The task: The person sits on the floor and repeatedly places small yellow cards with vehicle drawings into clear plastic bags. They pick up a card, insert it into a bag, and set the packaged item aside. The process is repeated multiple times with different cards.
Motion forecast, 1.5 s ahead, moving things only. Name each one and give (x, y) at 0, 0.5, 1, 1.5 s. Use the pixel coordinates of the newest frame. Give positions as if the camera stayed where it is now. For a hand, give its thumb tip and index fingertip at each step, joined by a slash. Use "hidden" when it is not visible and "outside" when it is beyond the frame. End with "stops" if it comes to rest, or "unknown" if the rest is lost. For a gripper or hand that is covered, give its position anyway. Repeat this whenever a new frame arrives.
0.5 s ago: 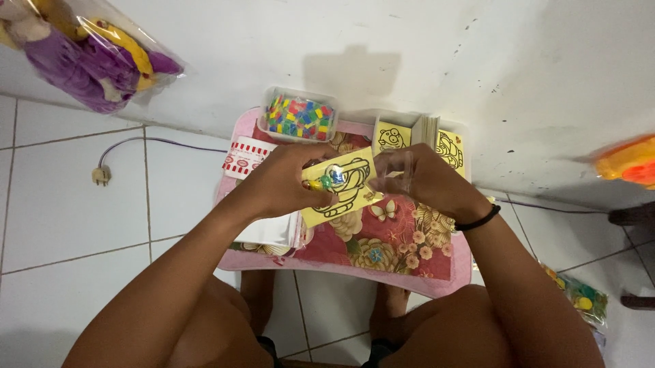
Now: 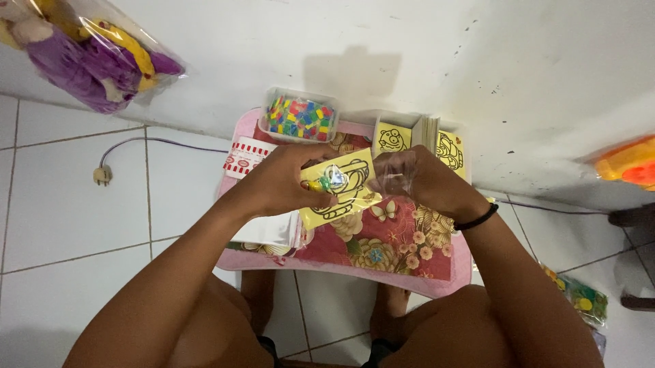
right hand: (369, 185)/(364, 184) (367, 188)/(378, 192) (367, 191)/(379, 194) (365, 203)/(372, 200)

